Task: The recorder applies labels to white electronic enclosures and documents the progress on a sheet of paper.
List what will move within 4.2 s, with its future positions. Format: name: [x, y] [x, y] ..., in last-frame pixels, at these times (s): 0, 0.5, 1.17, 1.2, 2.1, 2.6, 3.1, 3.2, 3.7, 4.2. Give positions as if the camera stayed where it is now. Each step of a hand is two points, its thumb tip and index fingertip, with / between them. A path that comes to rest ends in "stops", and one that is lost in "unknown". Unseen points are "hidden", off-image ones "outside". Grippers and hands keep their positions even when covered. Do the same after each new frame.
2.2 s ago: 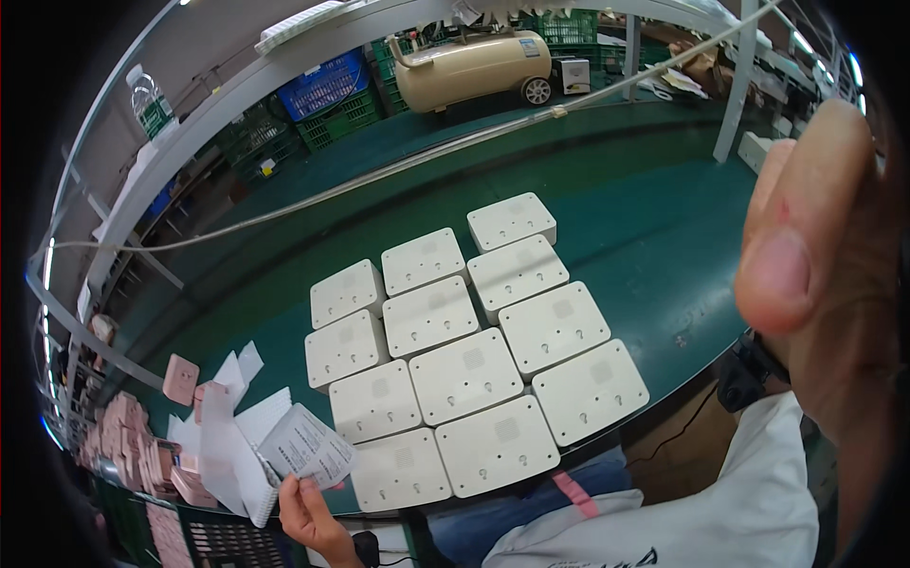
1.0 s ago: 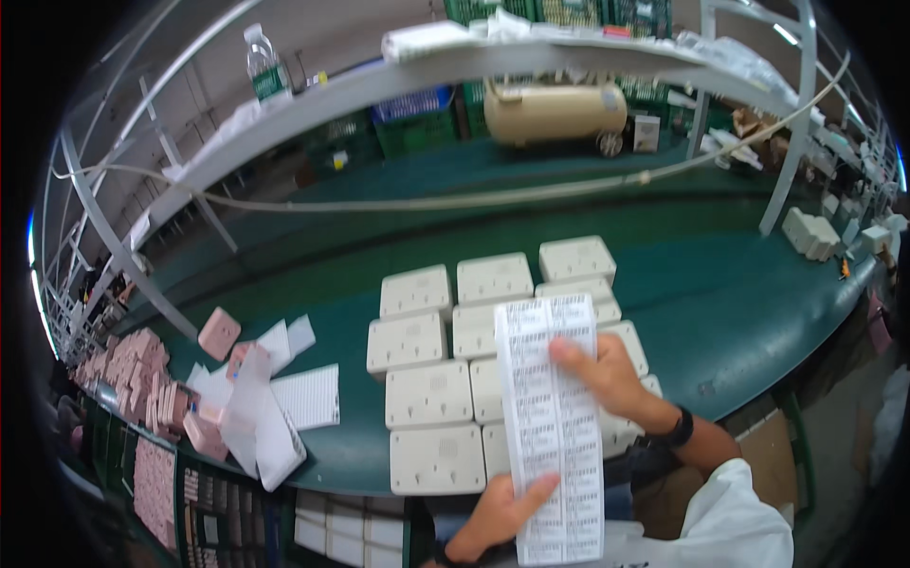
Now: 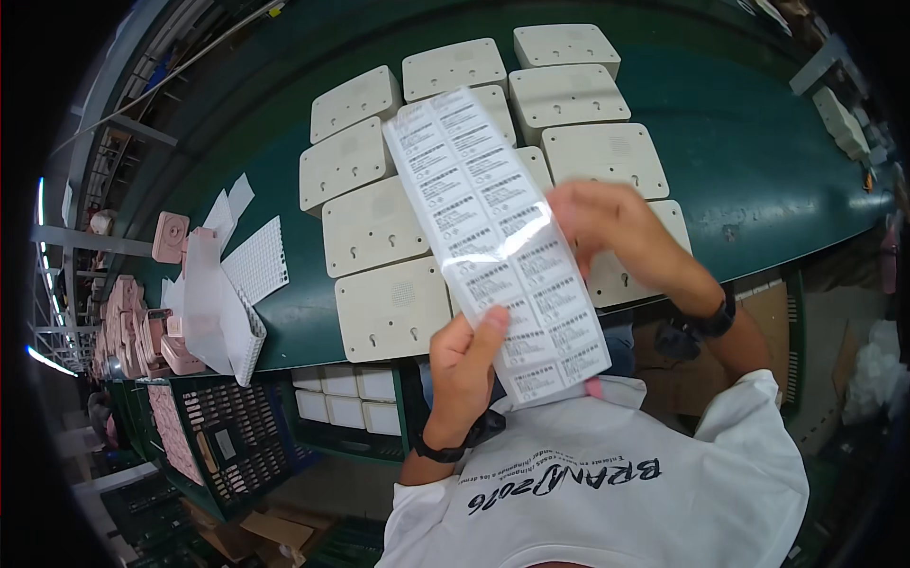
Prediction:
sheet of printed labels: [495, 248] [496, 265] [485, 283] [485, 280] [479, 281] [476, 278] [483, 280] [474, 282] [477, 283] [474, 264]
small white printed label: hidden hidden hidden hidden [544, 339] [556, 348] [557, 350] [557, 353] [572, 353] [581, 335]
left hand: [507, 323]/[522, 296] [555, 343]/[555, 302] [562, 349]/[561, 306] [562, 348]/[560, 305] [517, 313]/[517, 281] [512, 307]/[510, 276] [513, 306]/[513, 274] [510, 307]/[510, 274] [538, 334]/[542, 298] [549, 362]/[558, 334]
right hand: [560, 216]/[545, 212] [589, 331]/[592, 308] [575, 335]/[571, 307] [576, 335]/[572, 305] [568, 344]/[567, 319] [571, 356]/[572, 343] [576, 361]/[577, 355] [576, 366]/[580, 360] [578, 349]/[599, 346] [586, 344]/[599, 310]

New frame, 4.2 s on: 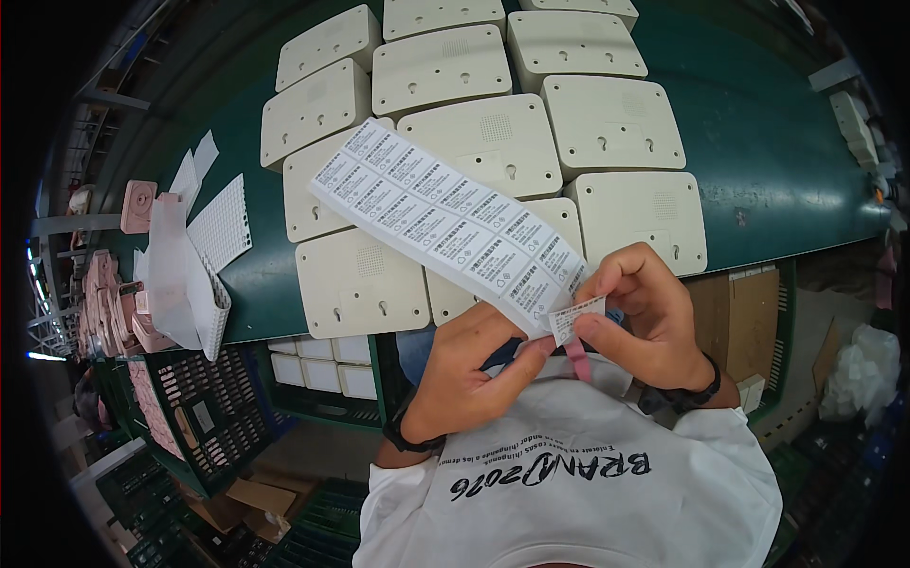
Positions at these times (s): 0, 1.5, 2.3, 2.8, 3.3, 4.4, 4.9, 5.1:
sheet of printed labels: [455, 227] [451, 227] [445, 240] [445, 249] [451, 248] [448, 252] [449, 245] [461, 244]
small white printed label: [577, 319] [579, 318] [565, 339] [573, 334] [583, 325] [601, 303] [620, 257] [593, 263]
left hand: [538, 347]/[551, 316] [525, 340]/[534, 318] [506, 322]/[512, 311] [511, 327]/[513, 315] [484, 316]/[494, 299] [494, 319]/[502, 300] [485, 321]/[480, 296] [524, 343]/[520, 310]
right hand: [583, 330]/[600, 293] [588, 324]/[560, 271] [570, 350]/[554, 300] [578, 343]/[567, 291] [582, 337]/[586, 275] [555, 339]/[627, 268] [575, 323]/[639, 219] [553, 337]/[606, 230]

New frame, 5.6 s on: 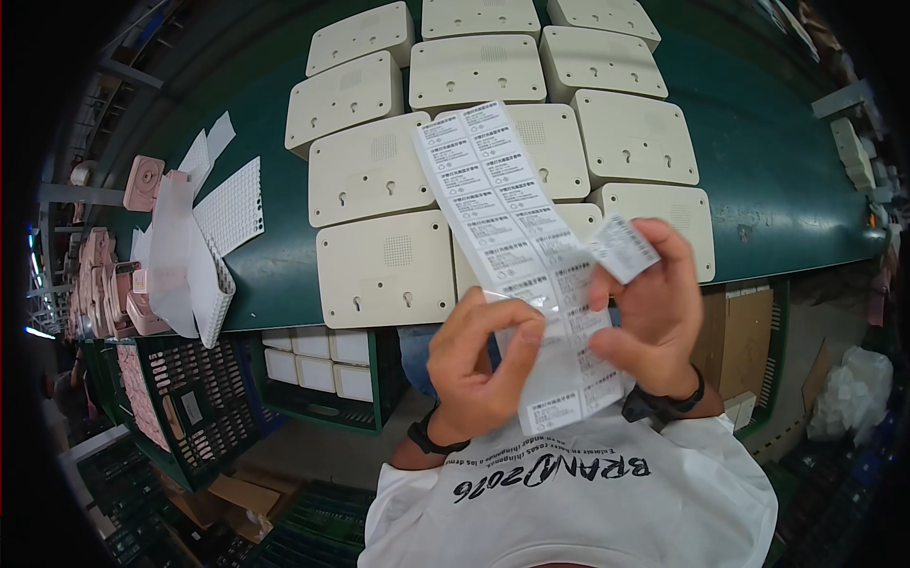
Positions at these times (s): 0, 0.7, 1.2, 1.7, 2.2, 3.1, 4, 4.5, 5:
sheet of printed labels: [519, 258] [533, 261] [511, 215] [499, 216] [494, 219] [500, 223] [480, 226] [482, 234] [471, 209]
small white printed label: [623, 248] [604, 264] [588, 277] hidden hidden hidden hidden hidden hidden
small white printed label: hidden hidden hidden hidden hidden [578, 294] [571, 281] [596, 293] [578, 288]
left hand: [537, 330]/[534, 311] [545, 350]/[548, 324] [508, 297]/[510, 265] [503, 295]/[498, 256] [482, 292]/[459, 241] [531, 312]/[539, 268] [519, 292]/[523, 248] [531, 304]/[502, 247] [533, 310]/[532, 290]
right hand: [591, 331]/[641, 222] [568, 339]/[571, 309] [608, 258]/[618, 237] unknown

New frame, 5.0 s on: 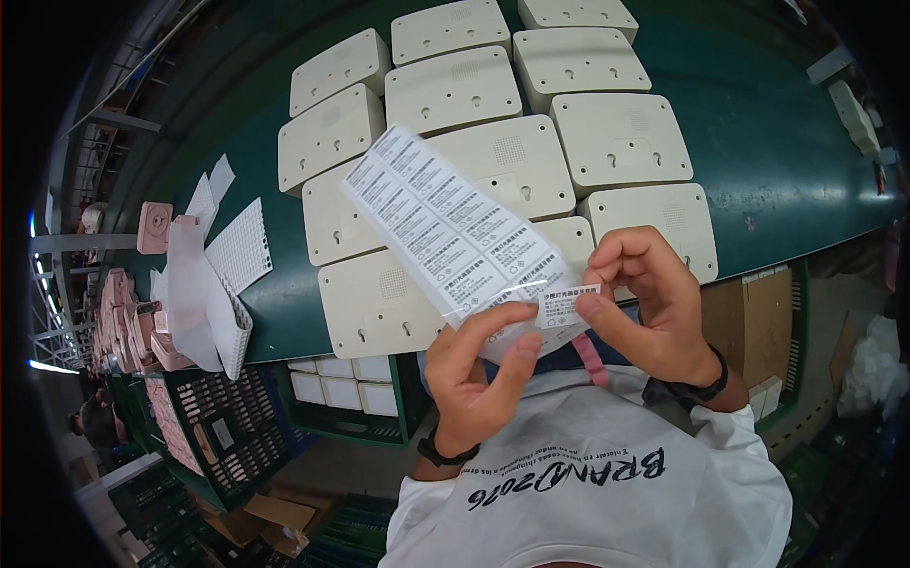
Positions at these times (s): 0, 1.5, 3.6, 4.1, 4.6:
sheet of printed labels: [455, 239] [480, 245] stops
small white printed label: [567, 307] [695, 256] [663, 263] stops
left hand: [525, 331]/[521, 312] [503, 313]/[504, 298] [507, 313]/[505, 293] stops
right hand: [585, 310]/[595, 265] [699, 251]/[698, 222] [670, 259]/[675, 230] [662, 259]/[670, 224] [682, 256]/[689, 224]

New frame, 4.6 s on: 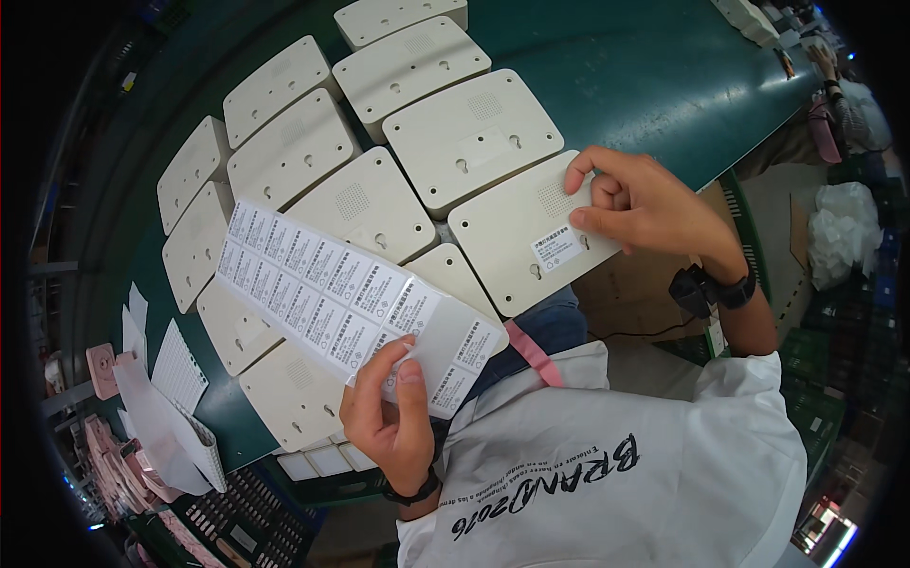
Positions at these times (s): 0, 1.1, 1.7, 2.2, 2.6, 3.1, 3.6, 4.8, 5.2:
sheet of printed labels: [355, 305] [364, 295] [407, 300] [442, 294] [441, 302] [428, 290] [444, 279] [371, 309] [369, 308]
left hand: [408, 364]/[401, 344] [482, 405]/[455, 331] [459, 408]/[425, 338] [506, 403]/[445, 335] [489, 404]/[419, 337] [465, 381]/[438, 352] [478, 369]/[441, 330] [376, 368]/[363, 330] [363, 363]/[348, 326]
right hand: [581, 234]/[579, 195] [489, 341]/[484, 325] [464, 348]/[476, 336] [466, 340]/[480, 327] [477, 330]/[495, 311] [475, 355]/[486, 334] [469, 359]/[487, 343] [602, 287]/[606, 297] [625, 280]/[624, 290]

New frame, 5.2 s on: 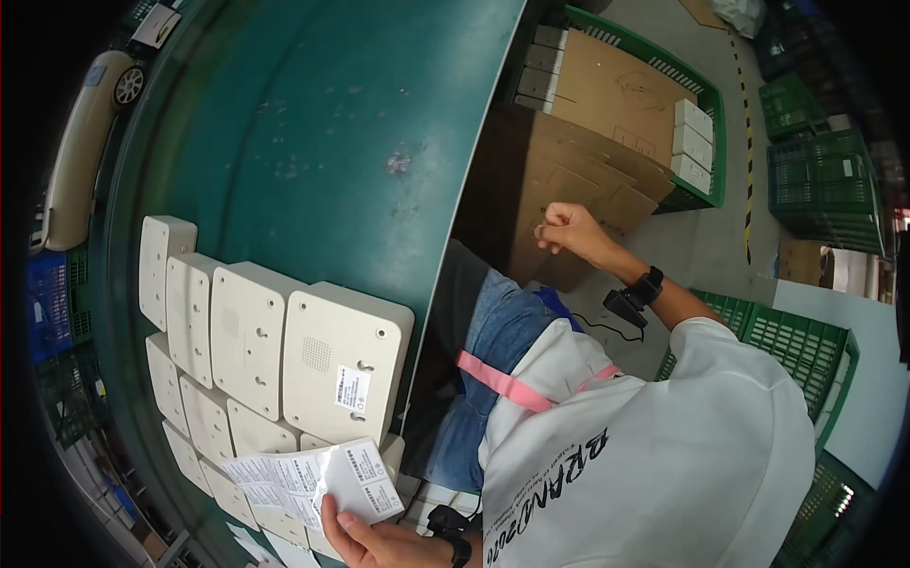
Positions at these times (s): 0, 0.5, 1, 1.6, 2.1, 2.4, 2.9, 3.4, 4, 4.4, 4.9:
sheet of printed labels: [316, 483] [315, 482] [351, 474] [432, 402] [446, 396] [469, 397] [488, 397] [477, 449] [456, 460] [449, 466] [456, 444]
left hand: [334, 521]/[316, 499] [319, 520]/[299, 504] [353, 521]/[322, 505] [467, 446]/[449, 426] [487, 409]/[480, 394] [476, 416]/[468, 402] [473, 415]/[470, 400] [474, 466]/[426, 446] [441, 481]/[437, 453] [431, 479]/[429, 458] [437, 460]/[440, 439]
right hand: [541, 225]/[547, 236] [535, 273]/[523, 270] [539, 271]/[524, 274] [518, 274]/[504, 280] [493, 287]/[487, 285] [476, 295]/[468, 293] [552, 275]/[543, 270] [534, 326]/[539, 339] [472, 442]/[461, 434] [471, 333]/[453, 322] [455, 207]/[439, 200]

